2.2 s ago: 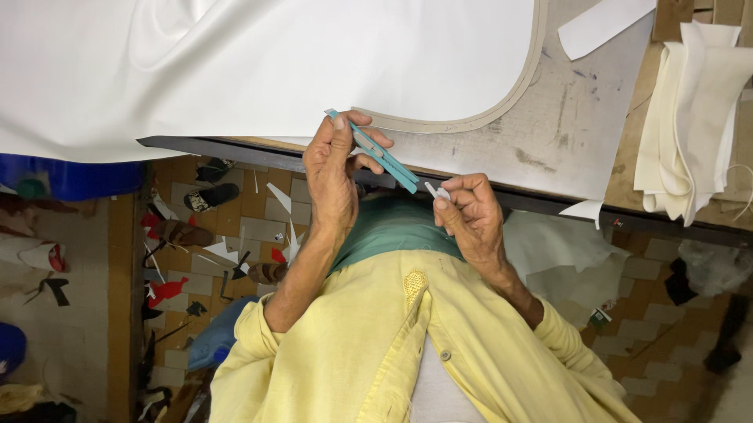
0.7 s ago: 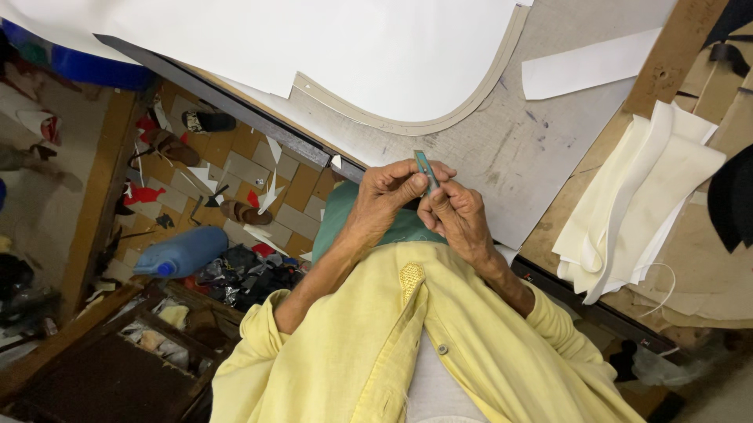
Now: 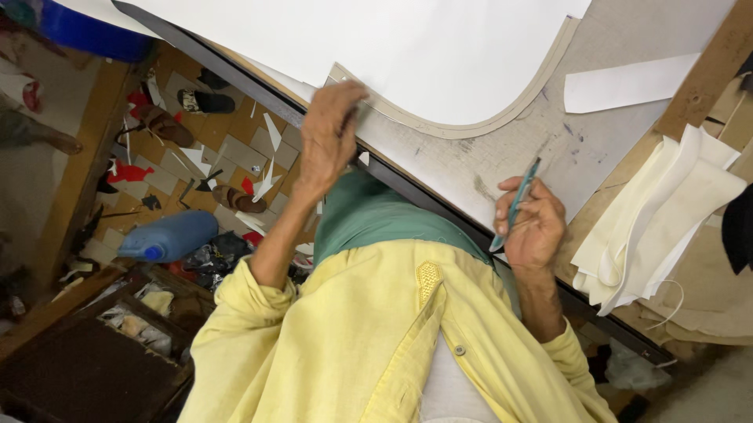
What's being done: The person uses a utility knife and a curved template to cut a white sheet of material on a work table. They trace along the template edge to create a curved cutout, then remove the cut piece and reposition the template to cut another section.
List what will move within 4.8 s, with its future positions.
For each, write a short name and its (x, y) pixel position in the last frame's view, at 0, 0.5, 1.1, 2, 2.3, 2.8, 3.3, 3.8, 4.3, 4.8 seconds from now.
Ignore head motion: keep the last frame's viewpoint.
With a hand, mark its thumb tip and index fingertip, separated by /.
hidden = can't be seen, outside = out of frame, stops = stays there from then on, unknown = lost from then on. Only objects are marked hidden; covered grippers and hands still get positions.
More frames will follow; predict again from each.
teal utility knife: (516, 204) (512, 190) (482, 124) (398, 106) (394, 106) (438, 137) (456, 149) (477, 147) (517, 139) (568, 147)
left hand: (364, 108)/(372, 94) (351, 90)/(353, 74) (380, 147)/(377, 112) (390, 171)/(387, 134) (389, 172)/(386, 140) (391, 172)/(386, 124) (412, 187)/(413, 141) (443, 193)/(436, 147) (437, 188)/(432, 150) (439, 165)/(436, 130)
right hand: (529, 201)/(504, 188) (525, 192)/(509, 168) (478, 130)/(481, 109) (373, 94)/(366, 82) (370, 99)/(362, 78) (421, 130)/(407, 110) (438, 144)/(421, 118) (450, 146)/(437, 126) (482, 149)/(469, 135) (561, 155)/(564, 135)

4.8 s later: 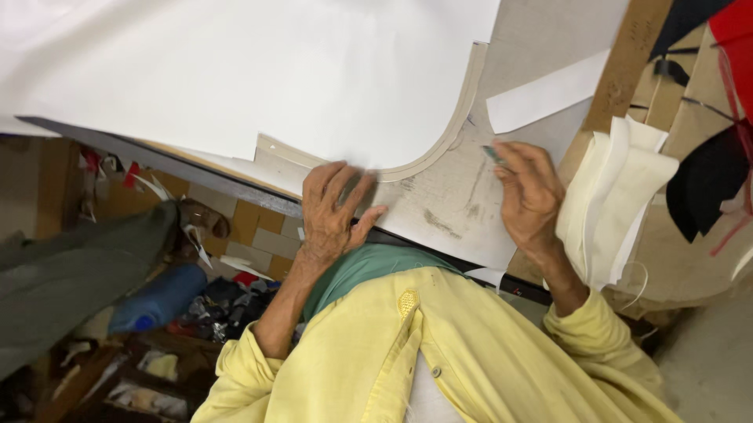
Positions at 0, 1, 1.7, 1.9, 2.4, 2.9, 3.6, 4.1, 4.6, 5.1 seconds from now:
teal utility knife: (501, 161) (480, 126) (469, 94) (469, 103) (453, 165) (436, 193) (408, 210) (387, 217) (360, 224) (361, 241)
left hand: (385, 202)/(373, 171) (487, 71)/(485, 81) (486, 78)/(481, 89) (487, 79)/(481, 92) (493, 84)/(481, 90) (493, 123)/(486, 126) (463, 150)/(452, 163) (464, 158)/(456, 167) (459, 159)/(456, 170) (462, 153)/(458, 165)
right hand: (498, 168)/(494, 152) (476, 140)/(488, 116) (462, 105)/(479, 75) (461, 115)/(478, 86) (445, 161)/(465, 134) (431, 185)/(454, 157) (404, 202)/(432, 181) (386, 208)/(415, 195) (369, 213)/(400, 205) (373, 225)/(398, 214)

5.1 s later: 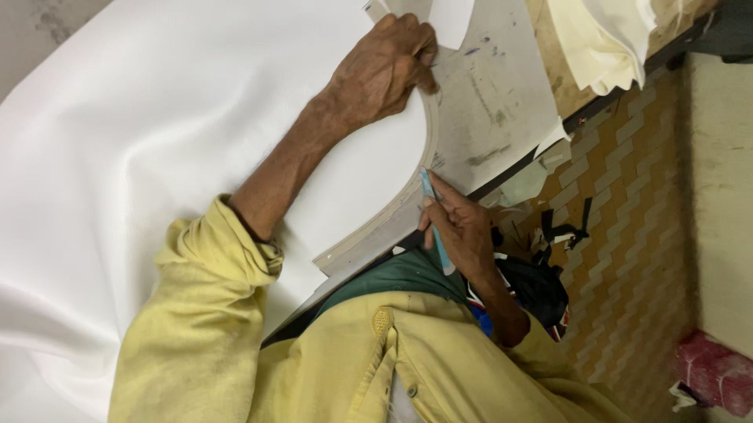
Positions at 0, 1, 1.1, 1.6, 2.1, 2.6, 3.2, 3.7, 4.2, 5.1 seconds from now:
teal utility knife: (435, 220) (406, 126) (399, 120) (377, 130) (387, 179) (362, 281) (356, 289) (360, 279) (337, 272) (319, 289)
curved beige cardboard template: (427, 159) (427, 159) (427, 159) (441, 112) (475, 158) (439, 180) (407, 184) (397, 187) (400, 196) (434, 220)
left hand: (427, 75)/(435, 87) (331, 167)/(324, 134) (330, 162)/(322, 129) (326, 186)/(319, 159) (331, 202)/(315, 190) (323, 191)/(301, 173) (308, 182)/(296, 166) (318, 175)/(311, 157) (327, 183)/(308, 169) (349, 201)/(316, 188)
right hand: (430, 201)/(432, 170) (398, 116)/(391, 110) (392, 115)/(384, 107) (369, 124)/(360, 117) (390, 194)/(390, 167) (355, 309)/(373, 270) (354, 312)/(363, 295) (342, 317)/(367, 272) (327, 308)/(336, 284) (315, 328)/(319, 313)

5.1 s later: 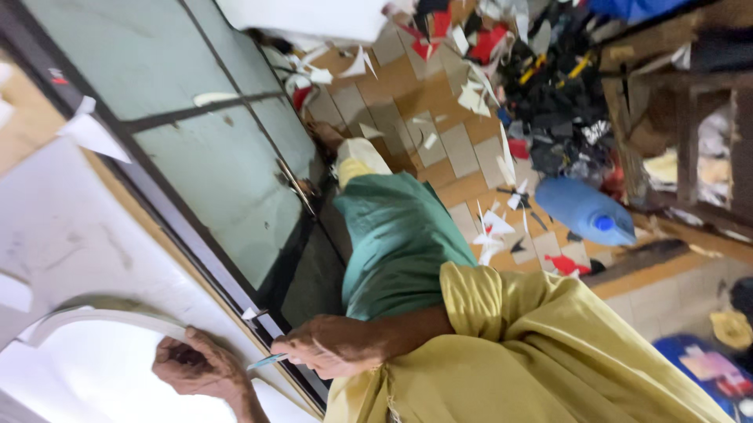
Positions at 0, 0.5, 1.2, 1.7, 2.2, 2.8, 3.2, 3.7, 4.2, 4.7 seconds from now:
teal utility knife: (271, 360) (257, 332) (203, 289) outside outside (74, 279) (73, 275) (76, 280) (78, 283) (69, 289)
curved beige cardboard template: (147, 322) (104, 321) (46, 362) outside (84, 385) (96, 350) (108, 334) (107, 343) (82, 350) (67, 356)
curved white cut strip: hidden hidden (133, 322) outside hidden hidden hidden hidden hidden hidden
left hand: (188, 329)/(183, 342) (177, 325)/(169, 331) (215, 324)/(210, 323) (229, 412)/(224, 415) (175, 372)/(168, 365) (234, 388)/(215, 413) (240, 371)/(226, 386) (237, 367)/(229, 388) (236, 369)/(232, 388) (236, 366)/(235, 384)
right hand: (315, 366)/(306, 355) (278, 328)/(265, 330) (175, 314)/(186, 320) outside outside (88, 290)/(79, 288) (97, 285)/(72, 287) (108, 290)/(76, 287) (107, 295)/(77, 294) (96, 301)/(70, 303)

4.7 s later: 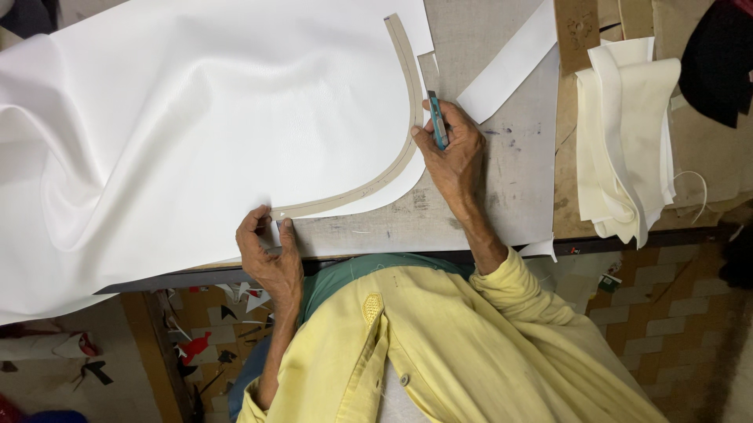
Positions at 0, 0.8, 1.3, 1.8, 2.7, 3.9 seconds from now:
teal utility knife: (438, 122) (445, 116) (537, 112) (700, 254) (422, 185) (451, 62)
curved beige cardboard template: (404, 157) (405, 159) (504, 133) (644, 272) (361, 192) (373, 189)
left hand: (288, 221)/(265, 209) (292, 225)/(272, 212) (341, 237)/(326, 178) (380, 45)/outside (234, 203)/(215, 179) (245, 195)/(205, 172)
right hand: (414, 132)/(423, 105) (415, 122)/(424, 99) (509, 107)/(519, 95) (709, 251)/(708, 245) (390, 170)/(401, 162) (429, 71)/(433, 46)

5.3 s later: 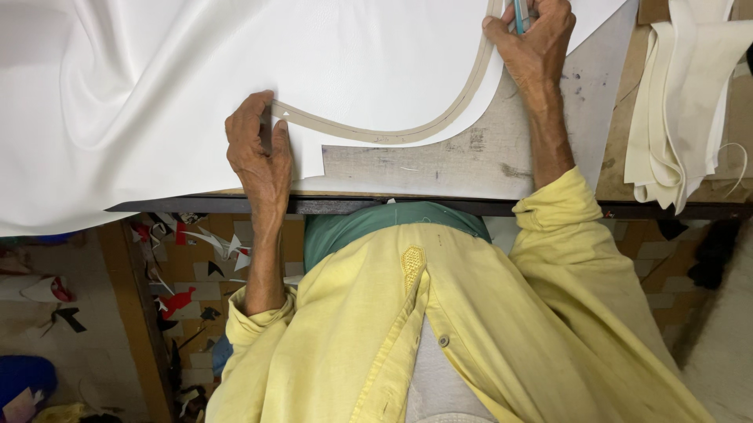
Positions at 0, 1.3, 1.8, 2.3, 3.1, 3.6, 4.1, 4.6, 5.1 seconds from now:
teal utility knife: (520, 16) (567, 21) outside outside (544, 8) (574, 0) (502, 58) (497, 64) (486, 109)
left hand: (282, 126)/(269, 97) (280, 127)/(263, 106) (456, 92)/(473, 50) (464, 103)/(481, 54) (457, 107)/(475, 47) (449, 73)/(474, 35) (462, 103)/(478, 48) (456, 123)/(477, 58) (455, 121)/(478, 60)
right hand: (493, 23)/(509, 21) (547, 19)/(557, 2) outside (508, 1)/outside (509, 11)/(493, 5) (569, 11)/outside (497, 41)/(505, 24) (491, 48)/(499, 33) (480, 96)/(485, 83)

